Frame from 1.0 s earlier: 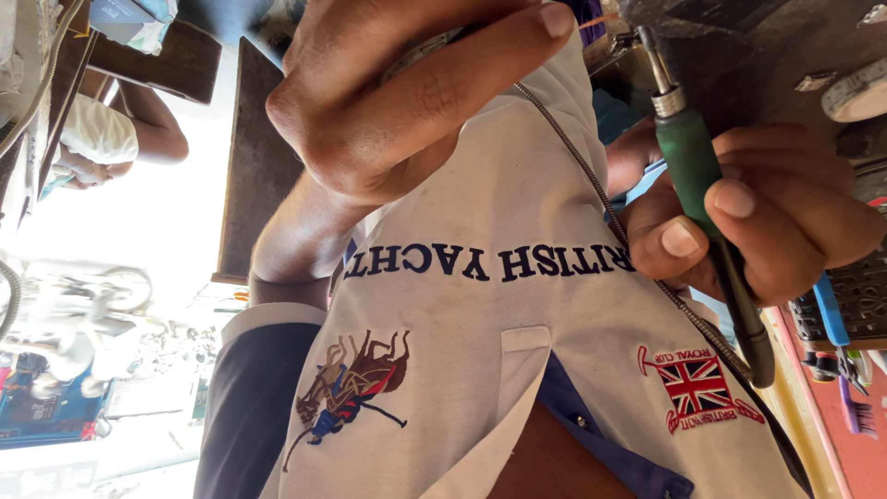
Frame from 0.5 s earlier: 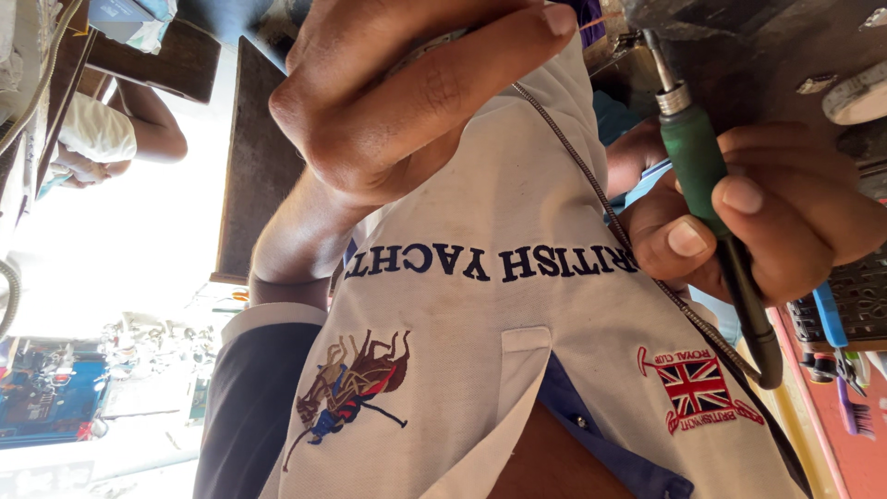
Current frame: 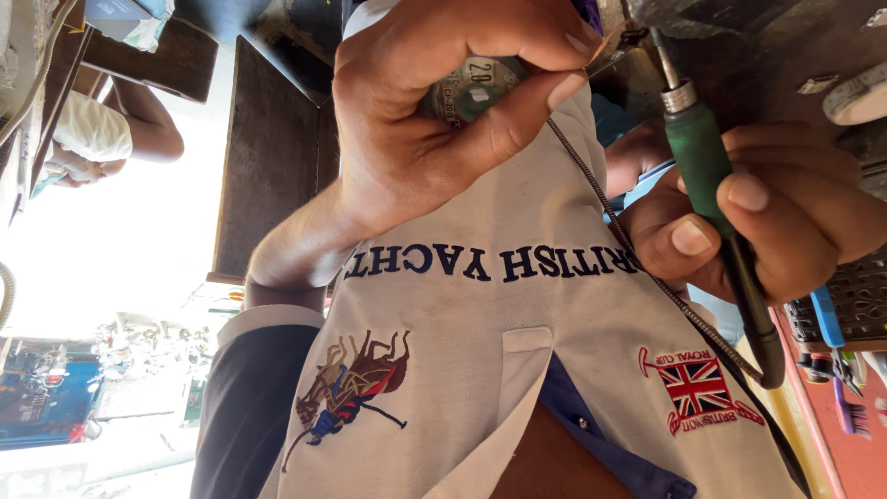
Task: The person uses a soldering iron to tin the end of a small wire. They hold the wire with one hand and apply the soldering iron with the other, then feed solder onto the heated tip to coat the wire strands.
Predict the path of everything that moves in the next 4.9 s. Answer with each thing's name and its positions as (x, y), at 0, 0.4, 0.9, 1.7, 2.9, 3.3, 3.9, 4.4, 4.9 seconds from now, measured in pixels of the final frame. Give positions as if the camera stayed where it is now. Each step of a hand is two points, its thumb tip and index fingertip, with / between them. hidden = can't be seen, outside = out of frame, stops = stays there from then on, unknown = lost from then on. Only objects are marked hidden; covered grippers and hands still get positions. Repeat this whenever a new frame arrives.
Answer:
green-handled soldering iron: (707, 180) (698, 177) (694, 178) (710, 176) (707, 179) (717, 204) (678, 206) (693, 187) (766, 199)
small round spool of copper desoldering braid: (478, 94) (472, 98) (466, 95) (479, 94) (489, 93) (496, 131) (461, 128) (464, 114) (455, 136)
left hand: (577, 73)/(569, 53) (565, 69)/(558, 56) (548, 61)/(543, 53) (536, 52)/(535, 35) (542, 42)/(536, 10) (544, 70)/(527, 51) (477, 49)/(469, 22) (480, 34)/(472, 8) (466, 66)/(457, 35)
right hand: (696, 219)/(736, 178) (690, 217)/(721, 178) (683, 212)/(722, 177) (706, 228)/(749, 173) (692, 220)/(736, 176) (708, 249)/(754, 208) (655, 183)/(691, 149) (664, 171)/(698, 132) (737, 213)/(793, 147)

